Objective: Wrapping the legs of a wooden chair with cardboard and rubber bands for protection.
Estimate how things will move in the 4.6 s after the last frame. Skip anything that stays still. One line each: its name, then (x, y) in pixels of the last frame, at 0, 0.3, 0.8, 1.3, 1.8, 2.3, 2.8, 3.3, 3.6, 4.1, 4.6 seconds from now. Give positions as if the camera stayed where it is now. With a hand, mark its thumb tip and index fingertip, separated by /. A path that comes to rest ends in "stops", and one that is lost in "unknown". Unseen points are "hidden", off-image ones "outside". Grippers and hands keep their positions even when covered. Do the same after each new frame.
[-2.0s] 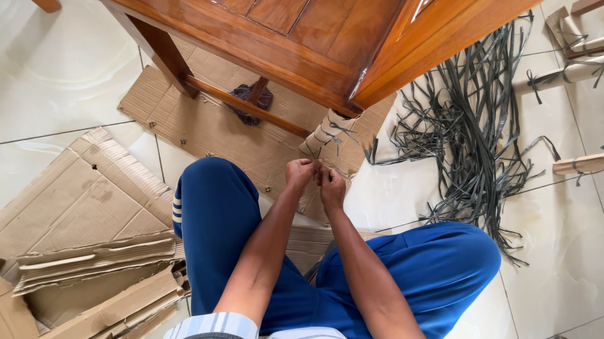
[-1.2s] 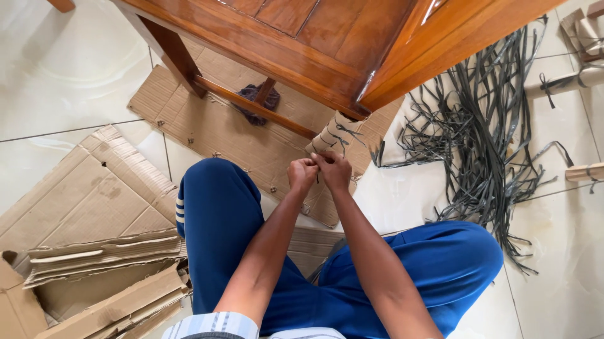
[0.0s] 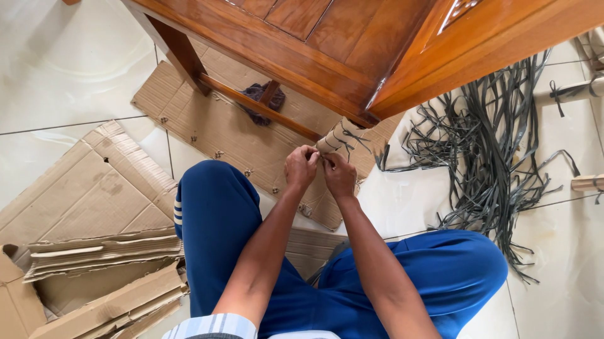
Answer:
left hand: (317, 154)/(316, 152) (306, 148)/(314, 156) (321, 155)/(319, 158) (319, 167)/(321, 158) (313, 161)/(313, 160) (308, 158)/(309, 157) (310, 159)/(314, 159) (317, 166)/(317, 166) (319, 163)/(319, 162) (319, 160)/(318, 161) (319, 156)/(320, 154)
right hand: (324, 161)/(324, 156) (322, 159)/(324, 157) (324, 159)/(327, 159) (324, 162)/(321, 159) (328, 162)/(328, 159) (338, 155)/(339, 160) (330, 160)/(331, 158) (323, 164)/(323, 157) (323, 164)/(322, 160) (323, 162)/(320, 163) (325, 159)/(326, 157)

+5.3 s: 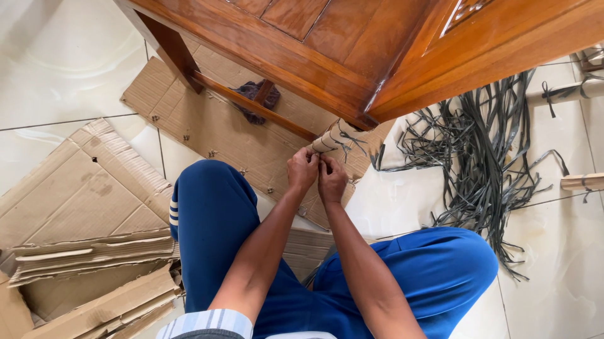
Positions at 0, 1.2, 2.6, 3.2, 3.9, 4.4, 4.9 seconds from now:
left hand: (316, 156)/(315, 156) (313, 161)/(318, 159) (315, 168)/(312, 165) (313, 179)/(314, 176) (314, 197)/(314, 195) (321, 211)/(320, 209) (322, 212)/(320, 210)
right hand: (321, 162)/(320, 157) (322, 163)/(318, 159) (319, 174)/(321, 174) (313, 189)/(314, 187) (318, 202)/(316, 201) (327, 211)/(326, 212) (326, 210)/(325, 210)

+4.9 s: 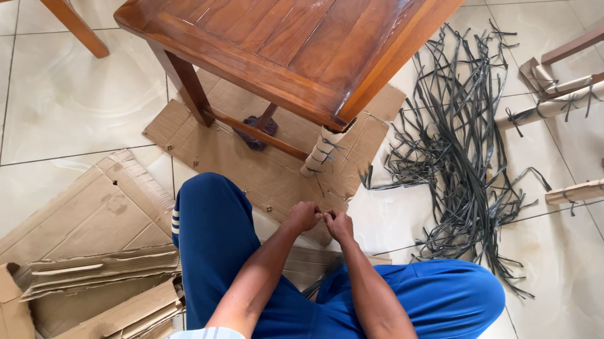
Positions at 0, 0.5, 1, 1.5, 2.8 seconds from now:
long black rubber strip with folded end: (371, 187) (371, 187) (371, 187) (363, 196) (362, 200)
right hand: (325, 214)/(324, 216) (347, 204)/(348, 200) (361, 196)/(363, 187) (351, 193)/(354, 198) (372, 191)/(375, 186)

